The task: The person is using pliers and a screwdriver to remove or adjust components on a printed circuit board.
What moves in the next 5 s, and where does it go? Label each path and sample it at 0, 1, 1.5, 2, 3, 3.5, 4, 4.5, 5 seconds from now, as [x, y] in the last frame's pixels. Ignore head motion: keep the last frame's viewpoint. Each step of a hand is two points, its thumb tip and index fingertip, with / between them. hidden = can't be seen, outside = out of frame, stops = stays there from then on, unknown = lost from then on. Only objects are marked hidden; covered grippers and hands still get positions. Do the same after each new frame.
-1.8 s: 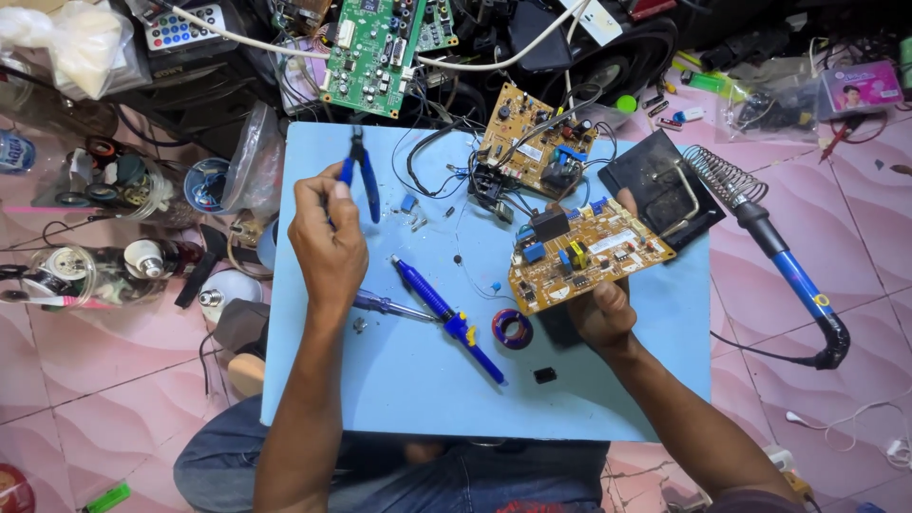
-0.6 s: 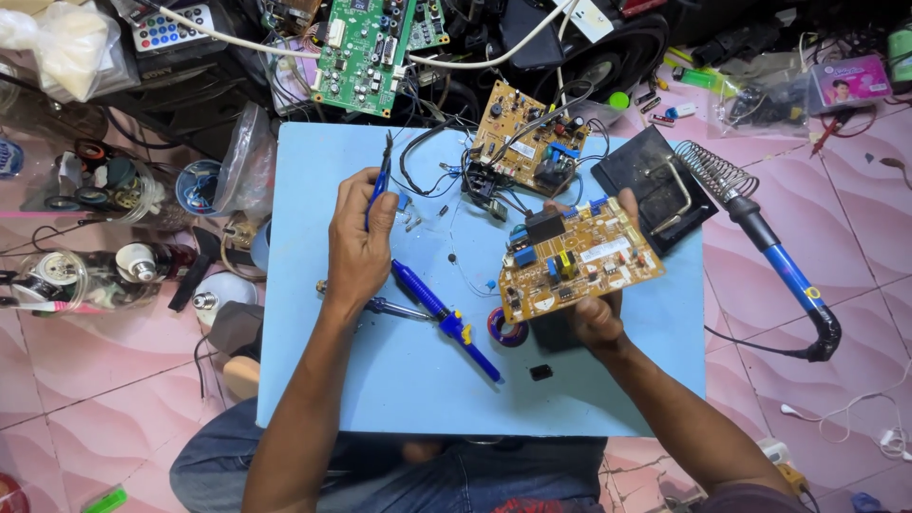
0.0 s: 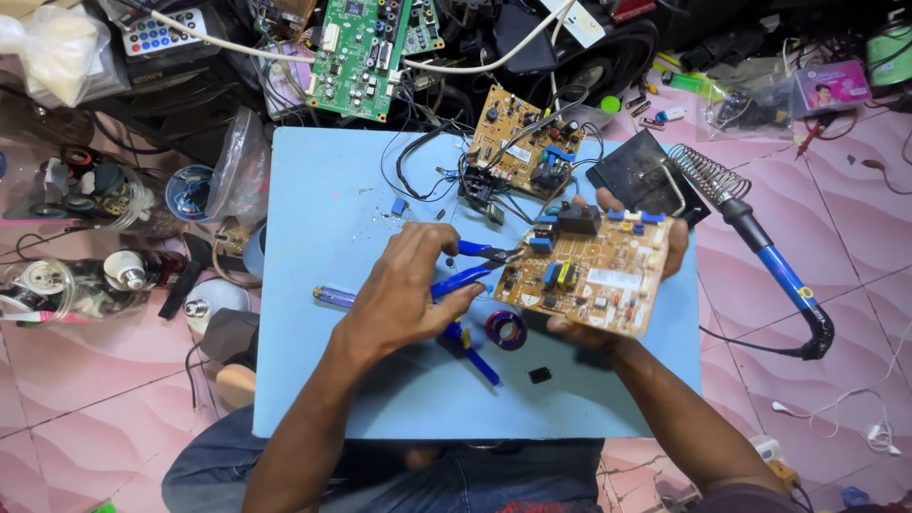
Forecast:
blue-handled cutting pliers: [475, 262] [472, 268] [471, 270] [464, 267] [470, 271] [472, 272] [442, 253] [450, 257] [451, 256]
tan circuit board with yellow transformer: [587, 271] [566, 297] [567, 300] [578, 265] [568, 295] [562, 301] [525, 258] [516, 272] [512, 273]
left hand: [475, 288]/[457, 253] [458, 284]/[468, 240] [460, 278]/[467, 245] [457, 273]/[460, 247] [460, 278]/[469, 241] [458, 271]/[462, 250] [425, 248]/[426, 233] [432, 236]/[437, 234] [433, 240]/[440, 234]
right hand: [544, 328]/[691, 230] [557, 329]/[586, 238] [647, 278]/[585, 222] [572, 321]/[659, 203] [519, 340]/[667, 256] [553, 322]/[600, 229] [531, 320]/[558, 213] [504, 330]/[522, 228] [492, 337]/[487, 246]

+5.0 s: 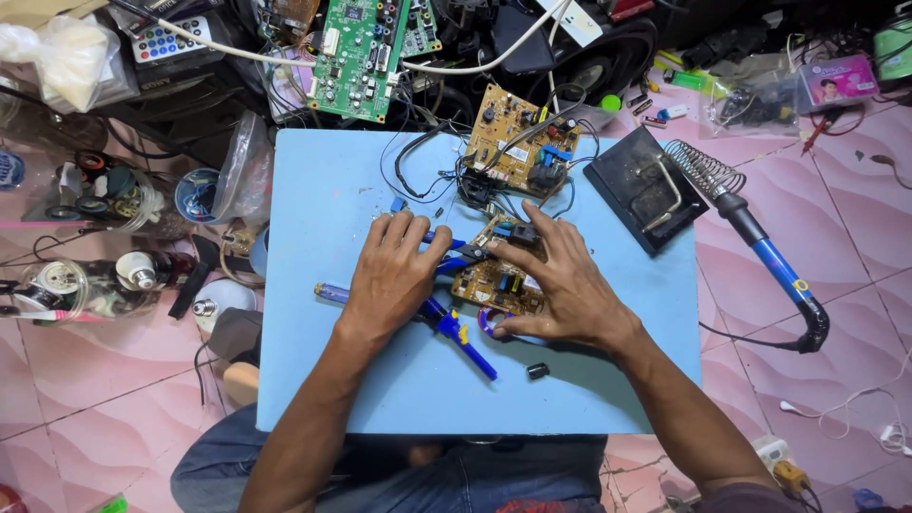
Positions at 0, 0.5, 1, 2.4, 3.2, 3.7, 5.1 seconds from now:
left hand: [436, 237]/[442, 232] [438, 252]/[438, 238] [433, 247]/[440, 239] [433, 241]/[441, 239] [420, 253]/[440, 238] [422, 256]/[446, 238] [434, 254]/[441, 247]
right hand: [493, 334]/[488, 244] [504, 335]/[489, 247] [512, 322]/[493, 254] [519, 328]/[486, 258] [520, 325]/[487, 255] [518, 327]/[491, 255] [511, 323]/[493, 260]

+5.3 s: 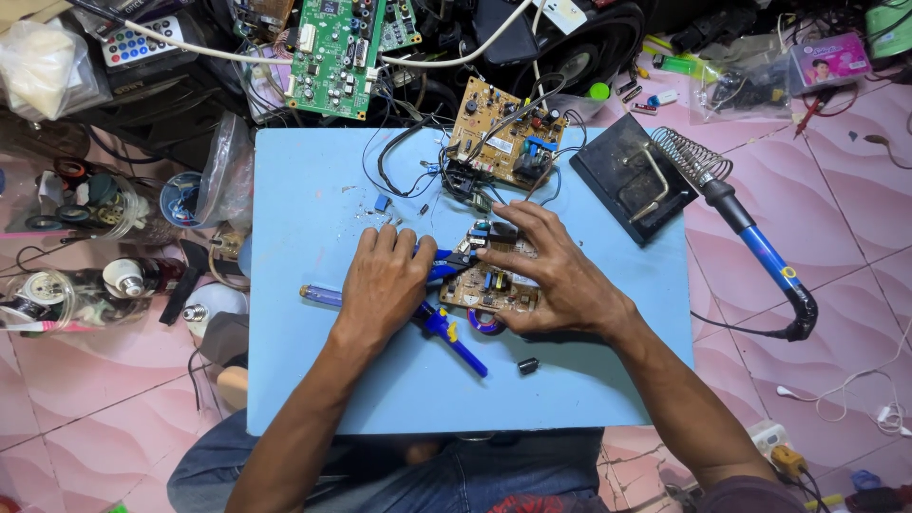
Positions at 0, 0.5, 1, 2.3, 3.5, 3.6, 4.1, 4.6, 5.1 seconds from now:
blue-handled cutting pliers: [445, 264] [438, 258] [409, 247] [431, 243] [438, 270] [439, 266] [438, 268] [447, 275] [453, 278]
left hand: [416, 249]/[424, 241] [404, 248]/[422, 231] [382, 258]/[396, 218] [451, 260]/[439, 217] [478, 299]/[466, 252] [472, 292]/[463, 249] [427, 272]/[436, 229] [424, 275]/[443, 238] [435, 260]/[451, 242]
right hand: [499, 318]/[475, 253] [501, 319]/[477, 253] [499, 320]/[483, 247] [494, 317]/[500, 256] [504, 336]/[510, 265] [505, 332]/[507, 260] [501, 326]/[492, 253] [495, 308]/[489, 253] [492, 315]/[483, 252]

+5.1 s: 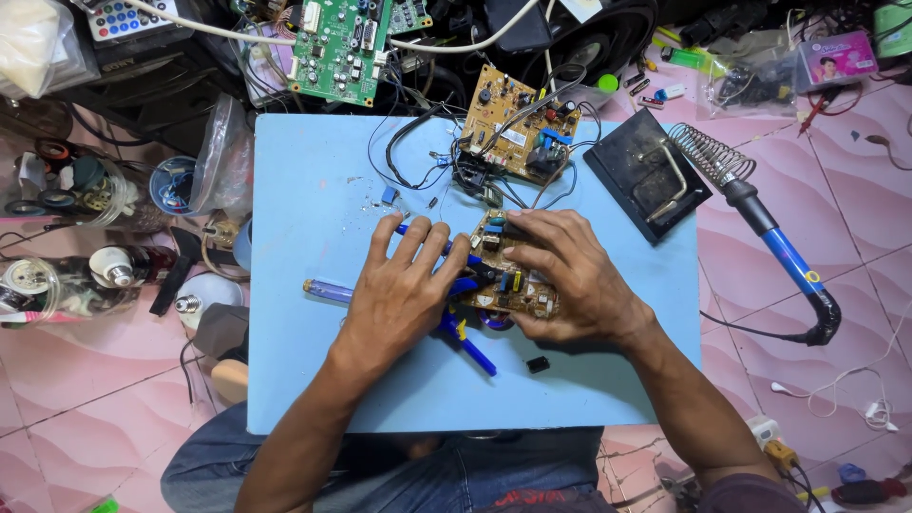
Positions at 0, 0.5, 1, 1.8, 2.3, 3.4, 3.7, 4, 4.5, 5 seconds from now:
left hand: [447, 254]/[465, 235] [441, 263]/[461, 246] [437, 248]/[455, 233] [449, 247]/[466, 232] [443, 256]/[455, 241] [439, 250]/[439, 247] [441, 252]/[440, 248] [433, 249]/[439, 238] [432, 263]/[445, 239] [435, 273]/[454, 245]
right hand: [504, 311]/[498, 247] [515, 320]/[499, 256] [511, 320]/[502, 242] [514, 313]/[501, 235] [518, 311]/[495, 243] [515, 316]/[495, 256] [514, 317]/[496, 255] [516, 320]/[502, 267] stops

